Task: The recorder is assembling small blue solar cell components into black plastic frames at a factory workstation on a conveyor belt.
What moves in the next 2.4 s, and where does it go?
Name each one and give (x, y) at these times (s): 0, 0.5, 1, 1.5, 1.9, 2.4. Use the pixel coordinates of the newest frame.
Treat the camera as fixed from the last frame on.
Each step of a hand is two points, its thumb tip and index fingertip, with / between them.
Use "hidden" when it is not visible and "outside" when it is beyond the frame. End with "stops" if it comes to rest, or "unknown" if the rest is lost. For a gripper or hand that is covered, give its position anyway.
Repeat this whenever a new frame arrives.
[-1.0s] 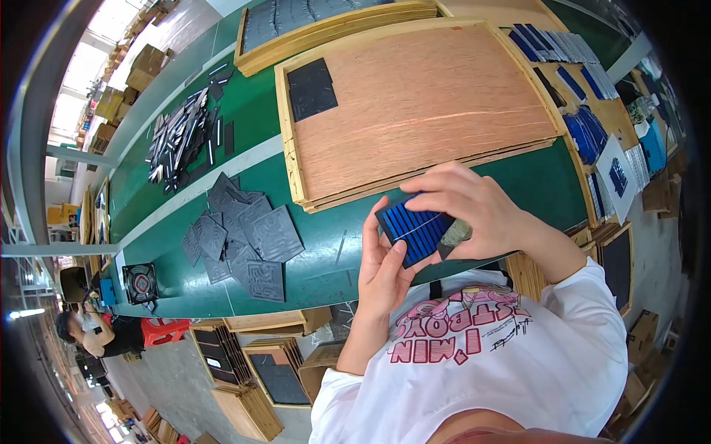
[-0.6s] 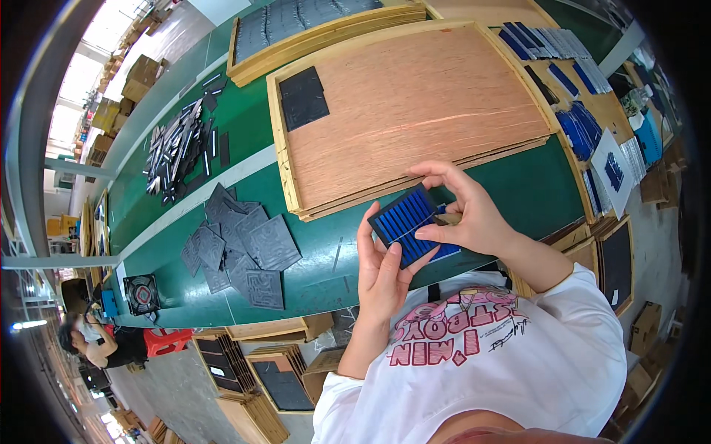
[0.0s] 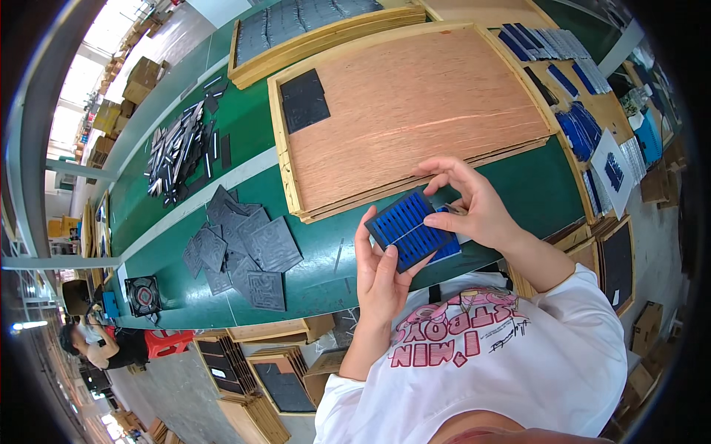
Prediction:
thin metal tool: (453, 209) (442, 208) (452, 195) (461, 195) (458, 193) (463, 200)
left hand: (395, 245)/(372, 208) (396, 244)/(372, 208) (392, 247)/(364, 211) (386, 244)/(379, 240) (384, 249)/(381, 237) (388, 248)/(387, 237)
right hand: (426, 225)/(421, 169) (421, 231)/(416, 171) (425, 219)/(416, 178) (432, 212)/(424, 175) (430, 210)/(421, 173) (435, 216)/(428, 181)

